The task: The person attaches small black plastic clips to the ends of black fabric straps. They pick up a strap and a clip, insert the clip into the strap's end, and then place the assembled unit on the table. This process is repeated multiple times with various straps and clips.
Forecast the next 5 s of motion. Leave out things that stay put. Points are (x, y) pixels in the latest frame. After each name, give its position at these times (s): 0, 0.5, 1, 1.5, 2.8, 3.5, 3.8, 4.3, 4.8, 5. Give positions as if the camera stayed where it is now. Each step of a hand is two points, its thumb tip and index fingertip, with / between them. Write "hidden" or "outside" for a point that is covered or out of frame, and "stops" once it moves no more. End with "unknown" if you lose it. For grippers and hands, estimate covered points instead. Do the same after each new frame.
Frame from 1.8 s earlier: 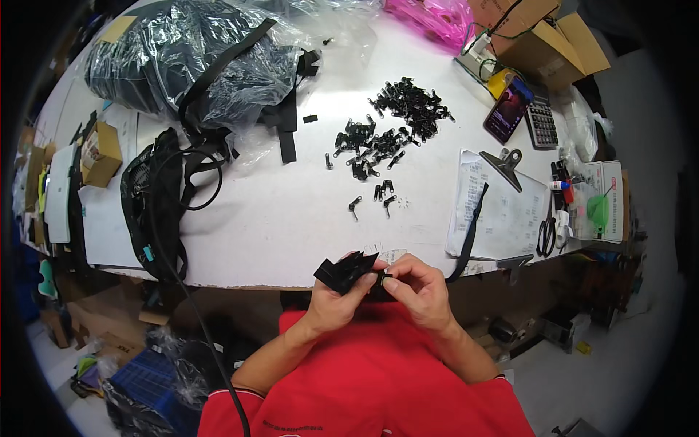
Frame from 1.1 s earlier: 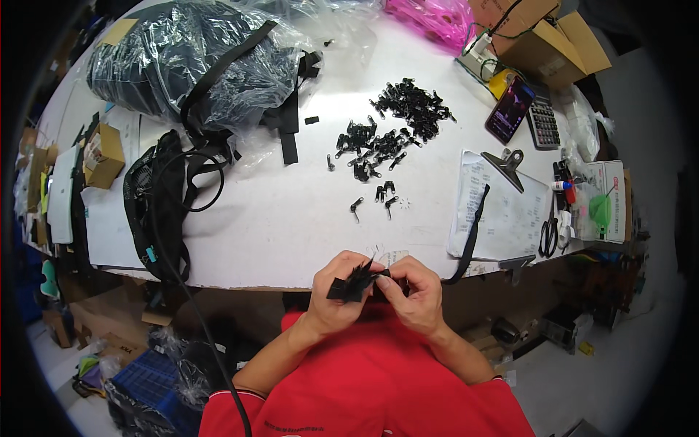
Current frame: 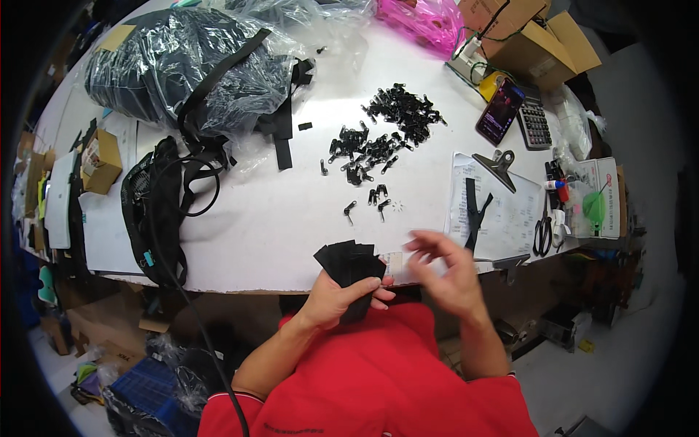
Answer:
bundle of black straps: (352, 269) (344, 288) (321, 289) (317, 272) (323, 282) (320, 274) (334, 286) (319, 280) (333, 255) (337, 260)
black fabric strap: hidden (377, 294) (347, 298) (352, 297) (360, 289) (359, 284) (365, 283) (361, 285) (377, 280) (456, 247)
small black clip: (348, 211) (348, 211) (348, 206) (381, 237) (365, 271) (361, 269) (364, 269) (358, 276) hidden hidden
left hand: (373, 275)/(381, 261) (372, 283)/(372, 269) (348, 275)/(343, 272) (351, 277)/(348, 262) (355, 274)/(358, 262) (353, 275)/(357, 261) (353, 276)/(357, 261) (352, 277)/(351, 267) (351, 260)/(360, 253) (357, 261)/(367, 252)
right hand: (413, 264)/(415, 236) (387, 277)/(384, 267) (347, 209)/(356, 203) (382, 236)/(380, 217) (369, 279)/(368, 271) (364, 278)/(365, 275) (362, 276)/(366, 277) (359, 279)/(364, 271) (373, 296)/(381, 289) (475, 218)/(486, 209)

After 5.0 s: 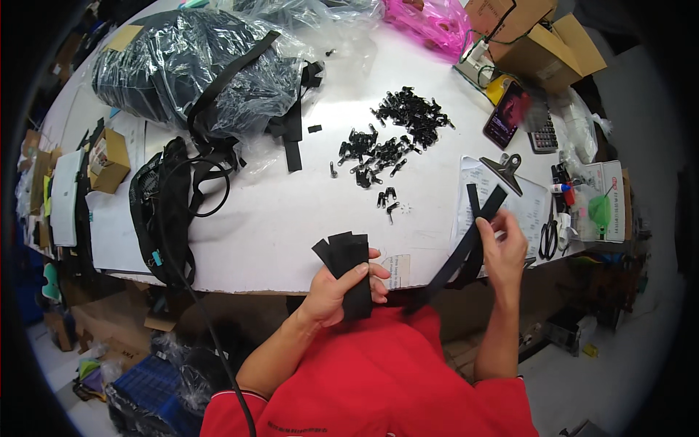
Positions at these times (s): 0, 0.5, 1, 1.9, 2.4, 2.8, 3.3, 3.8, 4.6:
bundle of black straps: (346, 261) (324, 269) (340, 284) (353, 307) (359, 310) (361, 298) (337, 294) (336, 275) (347, 288)
black fabric strap: (463, 250) (483, 232) stops
black fabric strap: hidden (378, 276) (382, 279) (376, 303) (382, 301) (382, 301) (360, 290) (374, 286) (375, 292)
small black clip: (391, 210) (391, 210) (391, 210) (391, 210) (391, 210) (391, 210) (403, 204) (397, 265) (378, 279)
left hand: (366, 263)/(376, 253) (361, 273)/(363, 261) (361, 289)/(371, 278) (370, 307)/(371, 283) (367, 299)/(374, 284) (358, 287)/(363, 276) (346, 286)/(355, 276) (370, 278)/(365, 267) (370, 284)/(366, 272)
right hand: (483, 222)/(493, 213) (394, 271)/(391, 258) (407, 267)/(409, 250) (386, 299)/(380, 289) (381, 291)/(380, 281) (376, 267)/(377, 260) (404, 206)/(404, 209) (391, 270)/(398, 258) (387, 283)/(389, 273)

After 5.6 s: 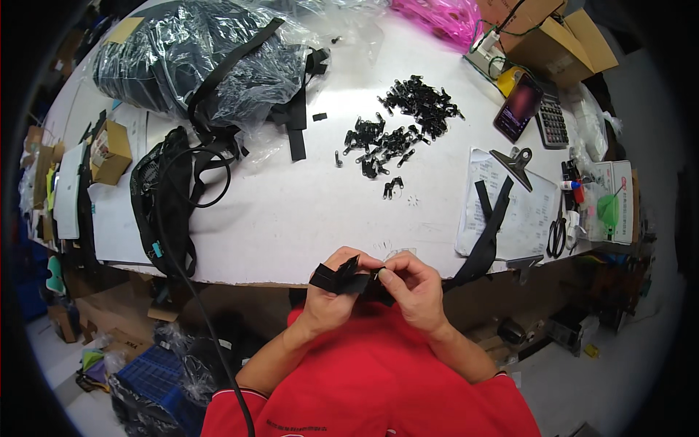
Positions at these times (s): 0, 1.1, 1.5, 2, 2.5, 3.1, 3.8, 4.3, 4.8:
bundle of black straps: (337, 277) (345, 296) (340, 289) (340, 275) (352, 254) (265, 272) (346, 295) (344, 288) (331, 277)
black fabric strap: (374, 284) (372, 285) (374, 283) (380, 287) (474, 242) (471, 235) stops
black fabric strap: hidden hidden hidden hidden hidden (398, 254) (392, 289) (366, 281) (366, 278)
small black clip: (388, 189) (388, 189) (388, 189) (388, 189) (388, 189) (388, 189) (388, 189) (388, 189) (391, 223)
left hand: (365, 275)/(373, 264) (359, 281)/(365, 267) (361, 279)/(361, 271) (369, 282)/(368, 278) (371, 259)/(382, 248) (305, 279)/(298, 270) (371, 290)/(376, 275) (357, 279)/(359, 274) (359, 274)/(361, 265)
right hand: (380, 275)/(379, 272) (370, 278)/(376, 277) (372, 281)/(377, 271) (375, 291)/(380, 280) (495, 206)/(511, 188) (491, 232)/(491, 220) (389, 286)/(382, 279) (398, 221)/(398, 215) (397, 221)/(396, 216)

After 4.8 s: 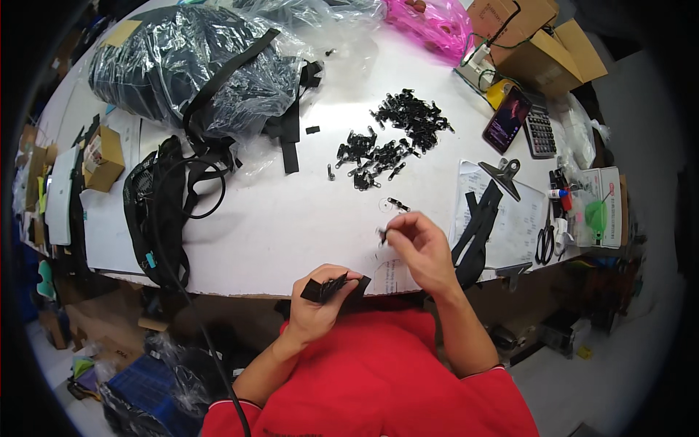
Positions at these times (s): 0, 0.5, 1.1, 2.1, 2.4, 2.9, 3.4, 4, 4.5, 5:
bundle of black straps: (324, 288) (340, 299) (356, 301) (329, 283) (334, 295) (327, 294) (341, 270) (346, 275) (340, 282) (341, 289)
black fabric strap: (359, 288) (369, 300) (378, 300) (364, 296) (367, 289) (368, 292) (451, 251) stops
black fabric strap: hidden hidden hidden hidden hidden hidden hidden (384, 299) (382, 289) (369, 290)
small black clip: (383, 235) (380, 287) (375, 288) (368, 286) (369, 282) (369, 284) hidden hidden hidden hidden
left hand: (352, 284)/(354, 276) (368, 292)/(366, 283) (369, 290)/(367, 281) (359, 287)/(366, 280) (358, 287)/(363, 278) (358, 288)/(359, 283) (360, 273)/(370, 258) (365, 283)/(371, 276) (378, 294)/(377, 277) (367, 284)/(367, 277)
right hand: (390, 233)/(388, 228) (383, 291)/(386, 278) (382, 293)/(382, 282) (373, 289)/(373, 289) (367, 290)/(372, 288) (369, 288)/(374, 282) (462, 238)/(468, 232) (390, 293)/(384, 290) (393, 286)/(390, 269) (403, 217)/(405, 207)

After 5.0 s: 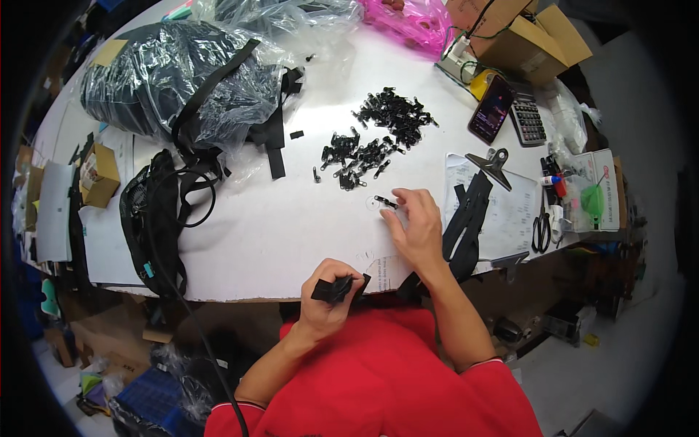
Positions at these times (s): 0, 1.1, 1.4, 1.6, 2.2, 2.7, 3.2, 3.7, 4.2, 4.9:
bundle of black straps: (333, 290) (320, 290) (324, 292) (331, 296) (321, 291) (321, 287) (324, 284) (323, 293) (322, 296) (329, 263)
black fabric strap: (360, 288) (361, 296) (363, 296) (363, 297) (362, 302) (358, 296) (359, 298) (360, 292) (362, 293) (366, 286)
small black clip: (386, 202) (372, 284) (372, 286) (372, 287) (368, 288) (366, 284) (364, 288) (364, 283) (363, 285) hidden
right hand: (391, 214)/(393, 204) (377, 290)/(381, 277) (375, 291)/(379, 279) (374, 294)/(376, 280) (372, 298)/(374, 286) (367, 293)/(368, 288) (368, 294)/(369, 294) (364, 291)/(369, 288) (365, 289)/(369, 280) (376, 294)/(385, 290)

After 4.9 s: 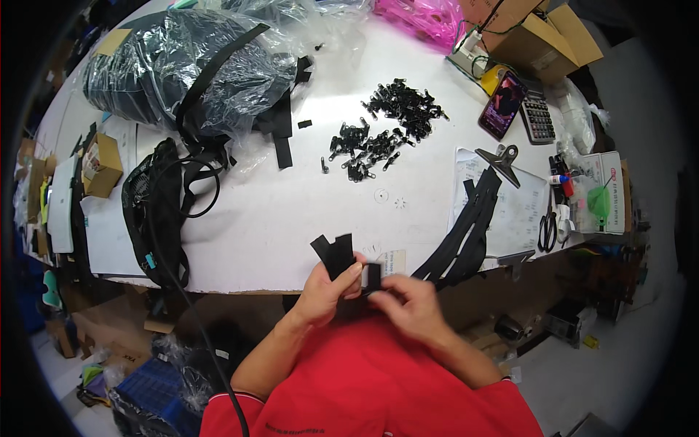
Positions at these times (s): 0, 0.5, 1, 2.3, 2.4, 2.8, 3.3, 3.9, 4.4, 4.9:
bundle of black straps: (335, 256) (350, 274) (257, 261) (310, 281) (310, 279) (317, 274) (328, 284) (317, 280) stops
black fabric strap: (372, 280) (456, 231) stops
black fabric strap: hidden (375, 271) (346, 292) (343, 287) (345, 286) (358, 292) (361, 297) (359, 293) stops
small black clip: hidden hidden hidden (391, 180) (386, 194) (367, 268) (367, 273) (364, 272) (366, 277) (362, 273)
left hand: (359, 265)/(365, 262) (371, 289)/(379, 280) (296, 271)/(286, 261) (343, 273)/(341, 269) (343, 272)/(341, 267) (357, 275)/(352, 263) (361, 281)/(358, 269) (353, 273)/(358, 264) (356, 278)/(364, 270) (353, 276)/(357, 264)
right hand: (382, 289)/(391, 285) (391, 262)/(391, 243) (410, 282)/(409, 272) (396, 185)/(394, 178) (392, 199)/(390, 191) (379, 275)/(379, 263) (377, 283)/(375, 271) (368, 279)/(367, 271) (370, 280)/(369, 279) (364, 283)/(362, 280)

